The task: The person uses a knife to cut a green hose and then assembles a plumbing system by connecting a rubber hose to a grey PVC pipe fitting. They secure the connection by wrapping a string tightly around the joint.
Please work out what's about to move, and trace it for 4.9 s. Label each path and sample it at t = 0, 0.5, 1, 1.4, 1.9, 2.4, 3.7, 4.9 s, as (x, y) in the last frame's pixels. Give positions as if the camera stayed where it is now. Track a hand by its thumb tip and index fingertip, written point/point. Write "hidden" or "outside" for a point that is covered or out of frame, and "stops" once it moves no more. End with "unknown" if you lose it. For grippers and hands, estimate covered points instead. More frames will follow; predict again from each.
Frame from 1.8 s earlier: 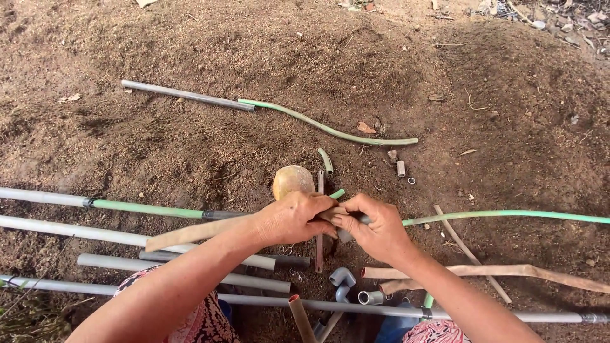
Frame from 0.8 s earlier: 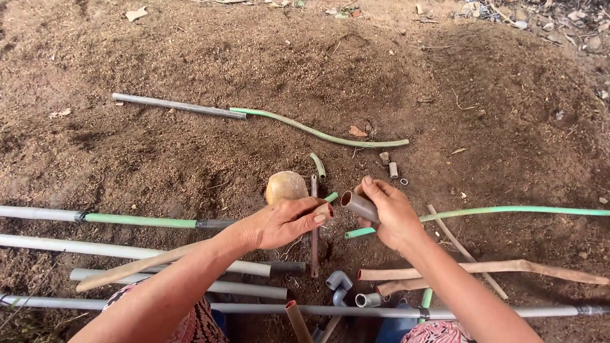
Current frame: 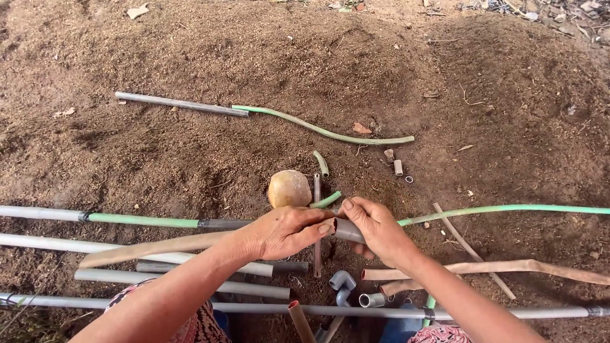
tan flattened rubber hose: (207, 241) (211, 226) (201, 237) (206, 247) (205, 235) (213, 247) (214, 244) (210, 242)
short grey PVC pipe coupling: (354, 232) (353, 233) (352, 244) (352, 242) (351, 228) (354, 232) (356, 234) (356, 228)
left hand: (326, 227)/(330, 228) (324, 231)/(331, 224) (326, 244)/(335, 227) (327, 245)/(334, 223) (328, 229)/(331, 219) (327, 226)/(335, 231) (332, 233)/(332, 222) (338, 240)/(335, 220)
right hand: (350, 198)/(339, 220) (349, 203)/(348, 225) (353, 215)/(351, 236) (351, 225)/(352, 232) (352, 203)/(350, 218) (355, 209)/(355, 221) (330, 245)/(334, 225) (352, 204)/(354, 225)

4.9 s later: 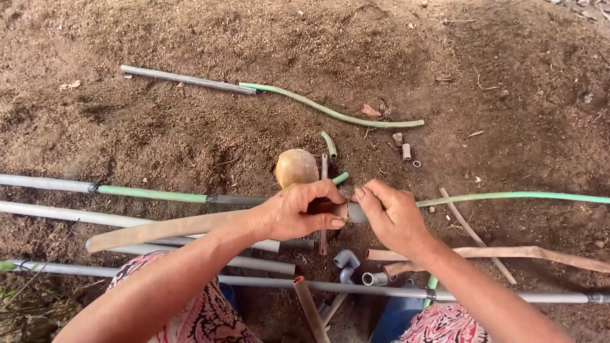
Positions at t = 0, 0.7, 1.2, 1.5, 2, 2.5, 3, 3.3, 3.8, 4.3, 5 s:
tan flattened rubber hose: (214, 222) (218, 221) (224, 223) (228, 231) (215, 217) (206, 211) (206, 208) (216, 216) (209, 220) (219, 247) (228, 228)
short grey PVC pipe coupling: (361, 213) (360, 215) (357, 217) (359, 211) (363, 208) (355, 211) (355, 216) (353, 217) (353, 212) (360, 236) (360, 237)
left hand: (343, 224)/(340, 204) (343, 223)/(340, 207) (340, 223)/(337, 208) (343, 219)/(333, 201) (339, 216)/(333, 202) (332, 217)/(332, 198) (334, 224)/(337, 214) (335, 223)/(336, 212) (326, 219)/(319, 214) (332, 236)/(333, 244) (332, 235)/(332, 235)
right hand: (359, 189)/(359, 210) (361, 193)/(361, 213) (362, 191)/(361, 213) (363, 187)/(361, 208) (339, 204)/(337, 209) (352, 183)/(345, 210) (348, 190)/(350, 213) (350, 189)/(352, 213) (330, 214)/(336, 215) (348, 251)/(341, 232) (350, 249)/(349, 234)

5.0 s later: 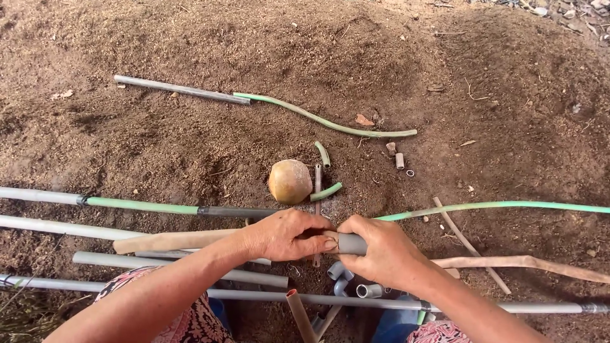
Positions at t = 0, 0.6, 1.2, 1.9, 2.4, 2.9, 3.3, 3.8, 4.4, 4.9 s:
tan flattened rubber hose: (223, 237) (228, 237) (205, 246) (190, 226) (191, 228) (198, 222) (204, 236) (219, 211) (218, 158) (283, 179)
short grey PVC pipe coupling: (356, 245) (353, 245) (344, 245) (340, 234) (334, 227) (347, 218) (351, 226) (346, 234) (351, 193) (365, 198)
left hand: (327, 244)/(328, 243) (324, 244)/(324, 243) (320, 254)/(311, 242) (310, 241)/(307, 228) (311, 233)/(302, 227) (295, 237)/(283, 230) (299, 235)/(294, 224) (299, 228)/(297, 215) (287, 183)/(293, 156) (269, 188)/(271, 165)
right hand: (346, 256)/(344, 242) (340, 255)/(344, 241) (342, 248)/(342, 237) (337, 247)/(330, 226) (340, 232)/(335, 216) (338, 231)/(338, 216) (356, 228)/(348, 219) (347, 236)/(340, 229) (350, 195)/(344, 189) (363, 206)/(365, 202)

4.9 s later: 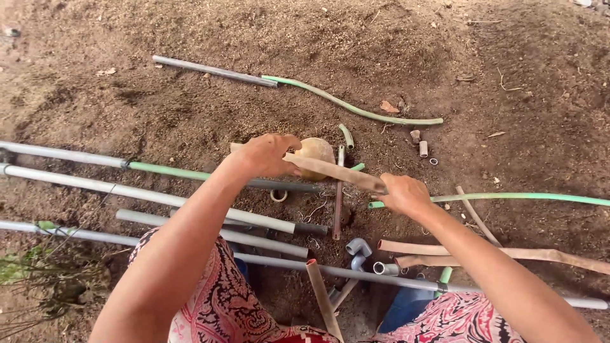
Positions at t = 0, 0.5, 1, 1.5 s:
tan flattened rubber hose: (307, 163) (307, 168) (325, 190) (278, 166)
short grey PVC pipe coupling: (386, 188) (403, 187) (424, 222) hidden
left hand: (295, 168)/(298, 147) (285, 183)/(285, 157) (310, 209)/(323, 183) (291, 209)/(295, 178)
right hand: (383, 195)/(386, 192) (400, 193)/(403, 190) (421, 235)/(419, 217) (341, 186)/(340, 165)

